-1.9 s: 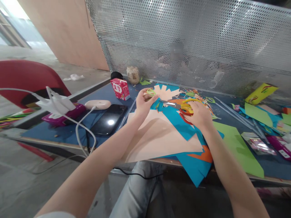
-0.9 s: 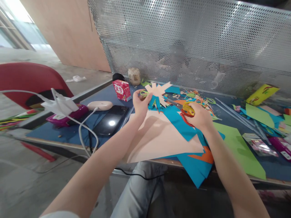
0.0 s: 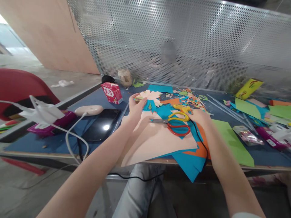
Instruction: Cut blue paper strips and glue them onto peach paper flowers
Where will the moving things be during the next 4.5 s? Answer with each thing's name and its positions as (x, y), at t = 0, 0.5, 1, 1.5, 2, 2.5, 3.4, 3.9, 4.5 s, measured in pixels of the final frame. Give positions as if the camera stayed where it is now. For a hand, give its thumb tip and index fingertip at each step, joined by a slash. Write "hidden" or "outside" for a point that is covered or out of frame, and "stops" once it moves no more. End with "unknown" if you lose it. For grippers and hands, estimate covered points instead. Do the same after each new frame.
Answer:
yellow glue gun: (184, 109) (184, 110) (193, 109) (179, 107) stops
right hand: (185, 113)/(191, 117) (186, 115)/(191, 117) (195, 110)/(197, 111) (151, 122)/(146, 119) (155, 119)/(154, 118) (156, 123)/(153, 122) (155, 122)/(152, 124) (156, 122)/(152, 121) (155, 122)/(152, 120)

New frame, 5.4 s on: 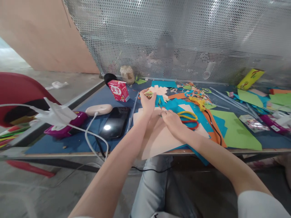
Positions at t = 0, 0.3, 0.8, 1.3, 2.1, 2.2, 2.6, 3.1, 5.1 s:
peach paper flower with orange center and ribbon tails: (158, 93) (160, 94) (170, 97) (170, 96) (179, 102) (178, 101) (177, 100) (176, 97) (171, 93)
left hand: (155, 94)/(148, 91) (158, 95)/(152, 92) (165, 96)/(161, 94) (165, 96)/(164, 95) (172, 102)/(173, 98) (171, 101)/(172, 98) (171, 101)/(173, 98) (168, 99)/(170, 95) (164, 97)/(164, 93)
right hand: (165, 117)/(162, 117) (187, 95)/(185, 94) (197, 88)/(196, 85) (201, 99)/(197, 93) (196, 106)/(198, 99) (194, 107)/(195, 99) (195, 112)/(197, 102) (186, 103)/(186, 104) (184, 137)/(176, 125)

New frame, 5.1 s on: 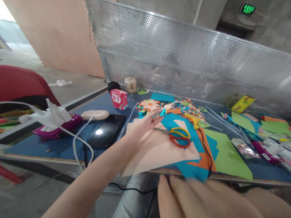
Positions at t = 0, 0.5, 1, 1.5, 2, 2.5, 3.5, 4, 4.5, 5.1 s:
peach paper flower with orange center and ribbon tails: (167, 108) (171, 113) (169, 121) (167, 125) (167, 125) (168, 132) (168, 127) (168, 126) (171, 123) (186, 110)
peach paper flower with blue strips: hidden hidden hidden hidden hidden hidden hidden hidden (162, 117) (158, 112)
left hand: (161, 111)/(161, 107) (161, 108)/(165, 118) (169, 116)/(166, 105) (170, 120)/(167, 111) (170, 121)/(167, 109) (173, 130)/(173, 117) (168, 116)/(166, 115) (168, 116)/(167, 114) (170, 119)/(168, 113) (161, 115)/(159, 112)
right hand: (174, 155)/(167, 141) (176, 114)/(176, 115) (173, 121)/(173, 122) (172, 125)/(173, 126) (172, 124)/(172, 126) (173, 121)/(173, 123) (172, 125)/(173, 124) (171, 124)/(177, 128) (174, 121)/(178, 125) (191, 110)/(190, 113)

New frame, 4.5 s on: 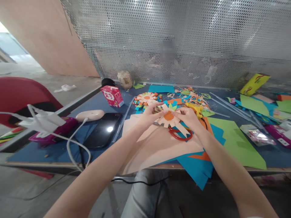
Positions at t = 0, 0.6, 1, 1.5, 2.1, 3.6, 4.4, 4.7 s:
scissors with red and yellow handles: (179, 132) (179, 132) (179, 132) (179, 132) (179, 132) (187, 108) (187, 105) (187, 105)
peach paper flower with orange center and ribbon tails: (169, 116) (185, 99) (196, 94) (193, 97) (185, 102) (168, 111) stops
peach paper flower with blue strips: (157, 110) (154, 104) (155, 104) (151, 107) stops
wide blue paper strip: (170, 115) (170, 115) (170, 115) (174, 115) (153, 91) (137, 91) (159, 104) (156, 98)
left hand: (167, 111)/(165, 105) (158, 108)/(156, 104) (163, 118)/(162, 109) (166, 118)/(166, 108) (144, 95)/(129, 84) (137, 95)/(131, 97) (160, 105)/(157, 106) (158, 103)/(157, 105)
right hand: (172, 112)/(177, 117) (190, 99)/(190, 102) (201, 95)/(201, 102) (197, 97)/(198, 103) (188, 102)/(191, 105) (182, 120)/(185, 117) (174, 110)/(183, 109) (174, 109)/(182, 109)

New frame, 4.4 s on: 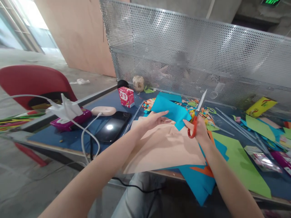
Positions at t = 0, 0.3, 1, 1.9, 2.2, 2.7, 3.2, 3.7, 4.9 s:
scissors with red and yellow handles: (196, 117) (196, 116) (188, 125) (186, 128) stops
wide blue paper strip: (171, 111) (169, 105) (149, 93) (157, 96) (155, 94) (153, 93) (155, 96) stops
left hand: (169, 112)/(167, 112) (168, 110)/(166, 112) (153, 99)/(151, 100) (157, 99)/(155, 101) stops
right hand: (182, 119)/(190, 120) (182, 118)/(189, 120) (180, 126)/(187, 127) (179, 131)/(181, 129) (178, 130)/(183, 132) (178, 131)/(183, 132) (177, 130)/(184, 133) (178, 132)/(181, 132) (179, 130)/(185, 135)

